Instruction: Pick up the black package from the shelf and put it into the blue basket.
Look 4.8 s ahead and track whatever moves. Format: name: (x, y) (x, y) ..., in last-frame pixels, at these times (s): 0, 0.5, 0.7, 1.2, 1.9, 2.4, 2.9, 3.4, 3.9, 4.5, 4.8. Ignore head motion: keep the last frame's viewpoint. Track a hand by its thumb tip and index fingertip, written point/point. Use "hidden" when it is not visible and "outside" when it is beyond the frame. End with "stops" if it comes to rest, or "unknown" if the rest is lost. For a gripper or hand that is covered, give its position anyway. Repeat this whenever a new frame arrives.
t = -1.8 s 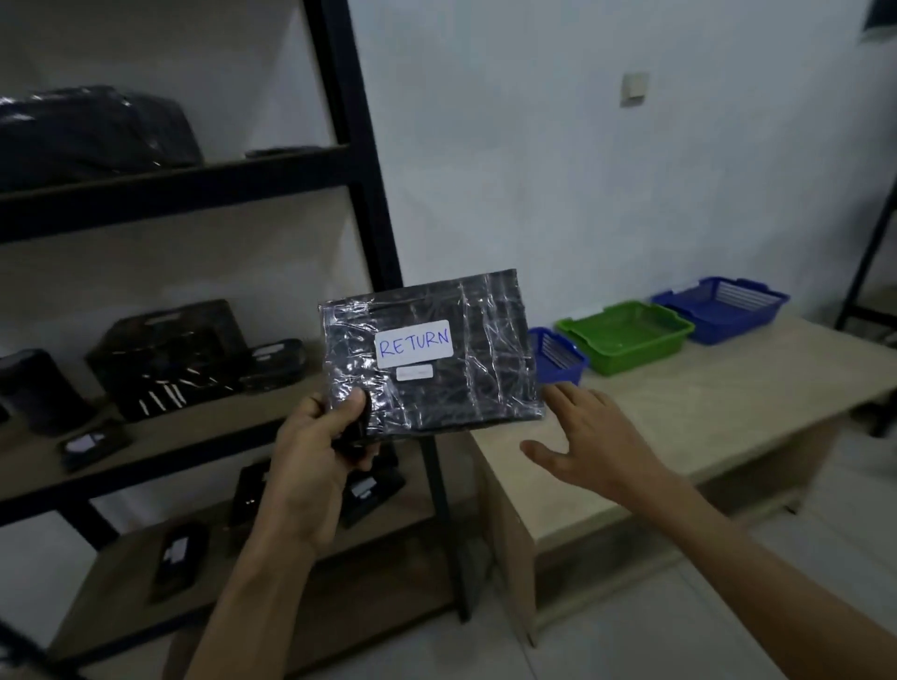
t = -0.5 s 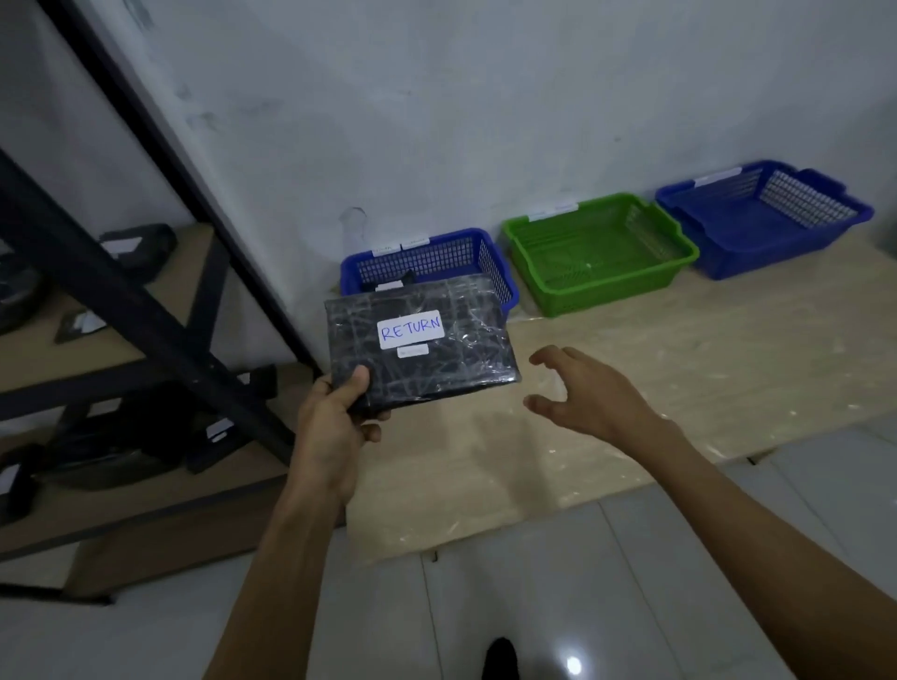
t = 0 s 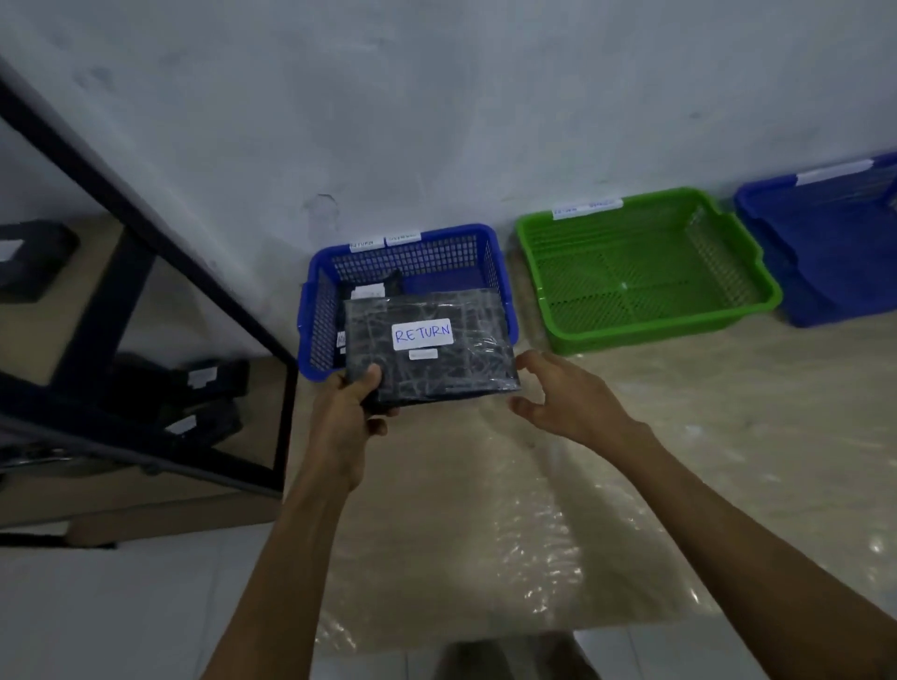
large flat black package: (430, 346) (432, 286) (433, 286) (440, 295) (441, 292) (444, 295) stops
left hand: (378, 367)/(376, 364) (390, 296)/(390, 298) (401, 289)/(399, 291) (419, 300)/(388, 299) (449, 315)/(428, 297) (444, 322)/(434, 294) (456, 319)/(440, 288) (446, 319)/(425, 288) (444, 316)/(432, 286) (454, 321)/(442, 308) (451, 333)/(445, 319)
right hand: (510, 399)/(517, 364) (493, 326)/(508, 292) (494, 319)/(510, 288) (504, 322)/(510, 289) (503, 321)/(510, 287) (503, 322)/(511, 288) (504, 322)/(511, 289) (504, 323)/(512, 289) (505, 323)/(511, 288) (489, 319)/(509, 283) (484, 339)/(498, 299)

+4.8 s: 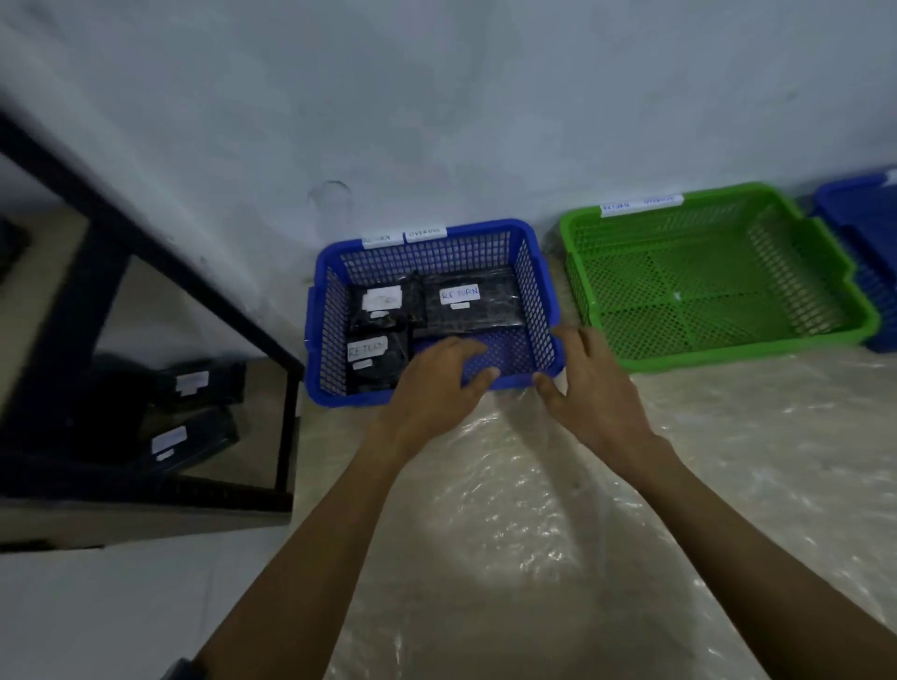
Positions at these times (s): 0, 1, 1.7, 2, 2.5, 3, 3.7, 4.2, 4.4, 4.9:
right hand: (534, 372)/(553, 323) outside unknown

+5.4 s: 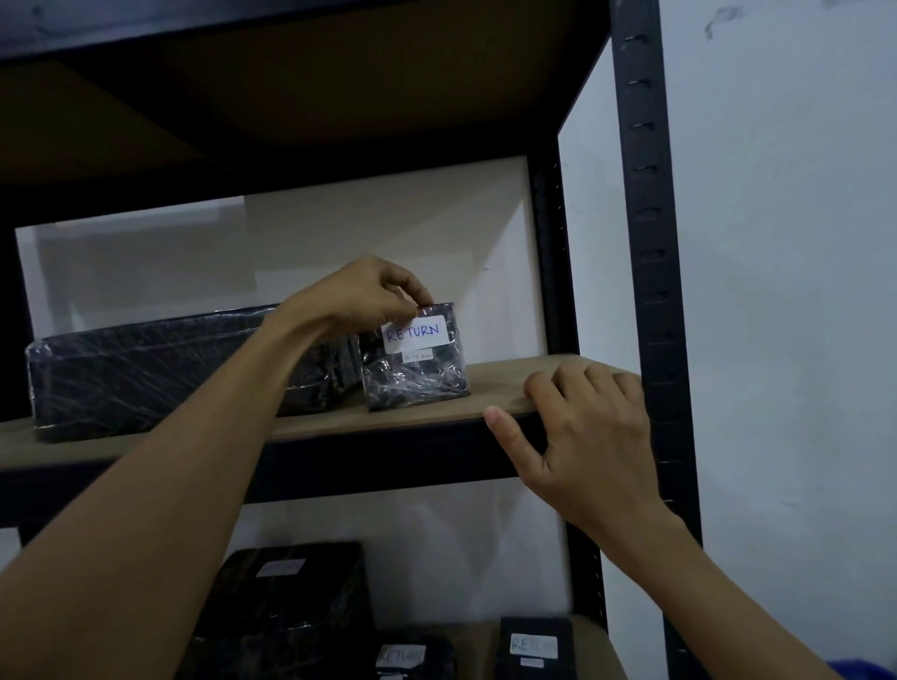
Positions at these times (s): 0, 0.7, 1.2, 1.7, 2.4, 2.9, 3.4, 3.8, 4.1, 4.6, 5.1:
small square black package: (413, 356) (423, 352) (414, 341) (421, 431) hidden hidden outside outside outside outside outside
left hand: (406, 317)/(429, 309) (388, 365)/(392, 309) (371, 345)/(362, 282) (348, 428)/(319, 353) unknown
right hand: (500, 399)/(541, 399) (500, 399)/(541, 399) (501, 407)/(537, 404) (595, 652)/(592, 546) unknown

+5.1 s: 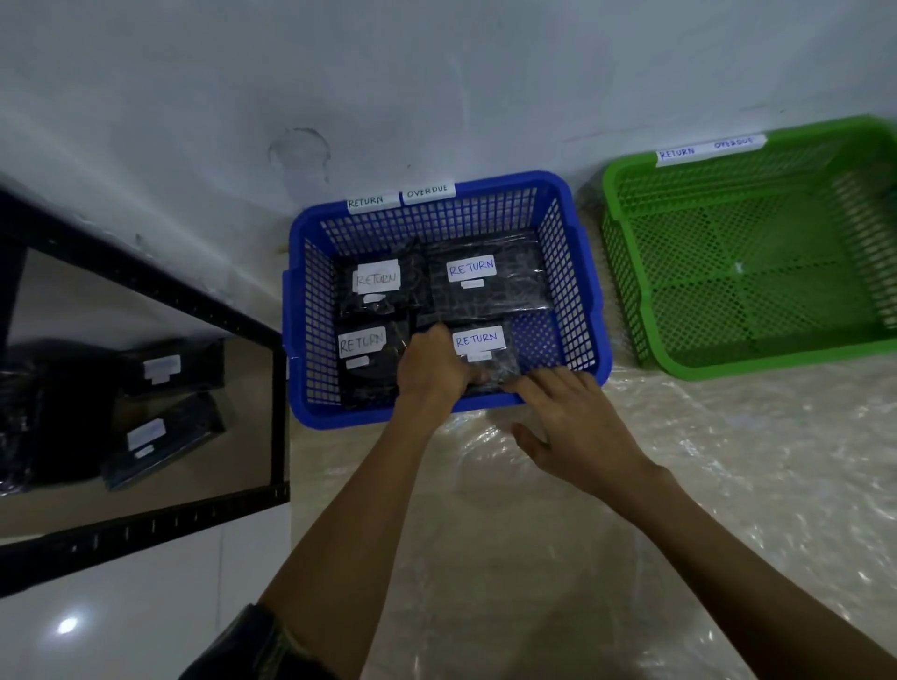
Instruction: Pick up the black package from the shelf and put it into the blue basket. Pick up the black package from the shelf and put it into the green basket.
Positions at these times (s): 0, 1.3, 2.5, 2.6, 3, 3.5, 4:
small square black package: (478, 355) (460, 458) hidden hidden hidden hidden hidden
left hand: (496, 375)/(459, 361) (420, 474)/(398, 466) unknown
right hand: (520, 436)/(516, 393) (507, 527)/(499, 445) unknown

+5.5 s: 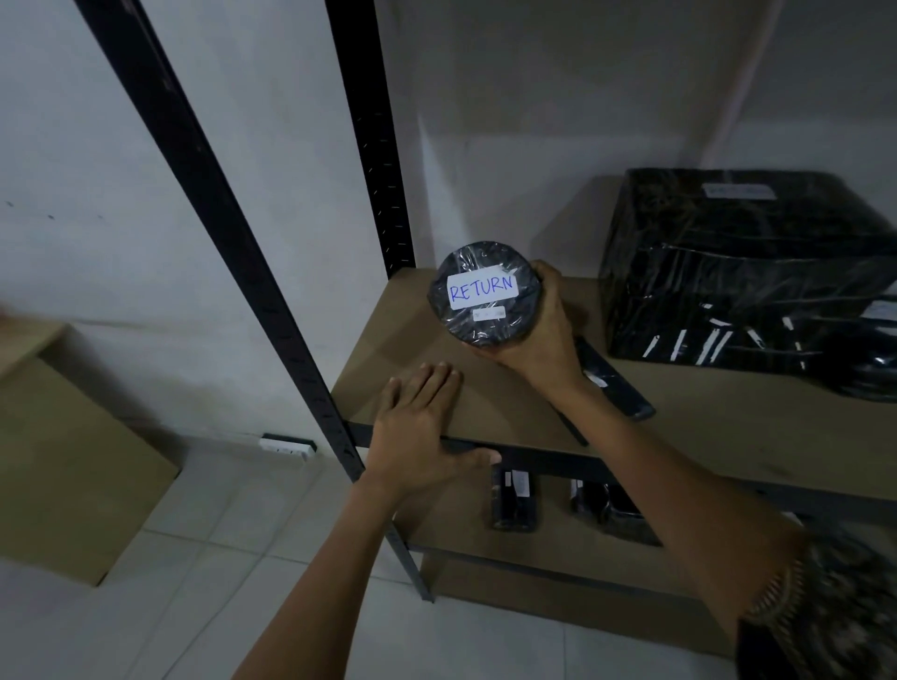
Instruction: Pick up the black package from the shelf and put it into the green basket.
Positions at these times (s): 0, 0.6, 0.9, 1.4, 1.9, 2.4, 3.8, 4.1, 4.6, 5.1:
black cylindrical package: (485, 296) (498, 278) (499, 314) (665, 623) outside hidden hidden outside outside outside
left hand: (498, 452)/(455, 366) (497, 451)/(452, 376) (464, 484)/(440, 408) (495, 655)/(478, 630) outside outside outside outside outside outside
right hand: (467, 346)/(520, 268) (461, 330)/(528, 258) (439, 377)/(534, 295) outside/(733, 594) unknown

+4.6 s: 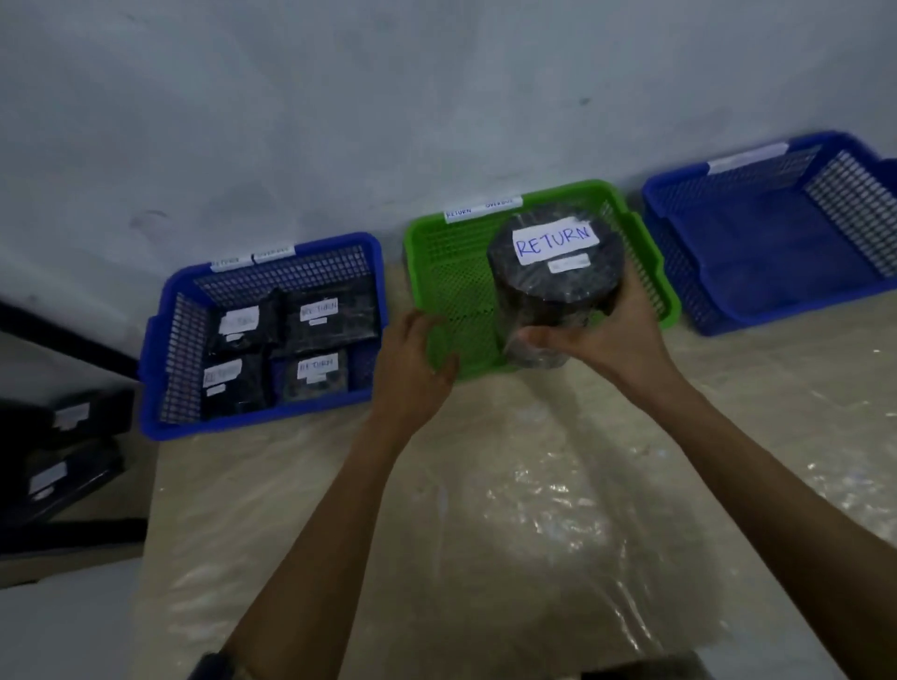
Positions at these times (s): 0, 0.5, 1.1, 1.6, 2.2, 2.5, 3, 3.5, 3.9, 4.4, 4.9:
black cylindrical package: (554, 280) (482, 240) (454, 230) (449, 233) (447, 234) (450, 242) (450, 242) (450, 242) (450, 242) hidden hidden
left hand: (452, 357)/(433, 323) (443, 335)/(408, 282) (440, 336)/(409, 274) (441, 333)/(407, 275) (443, 334)/(407, 275) (455, 334)/(416, 284) (429, 451)/(423, 435) outside unknown
right hand: (520, 334)/(579, 243) (461, 278)/(499, 225) (429, 258)/(473, 221) (425, 264)/(473, 224) (427, 269)/(484, 224) (449, 279)/(484, 236) (443, 432)/(455, 404) outside unknown

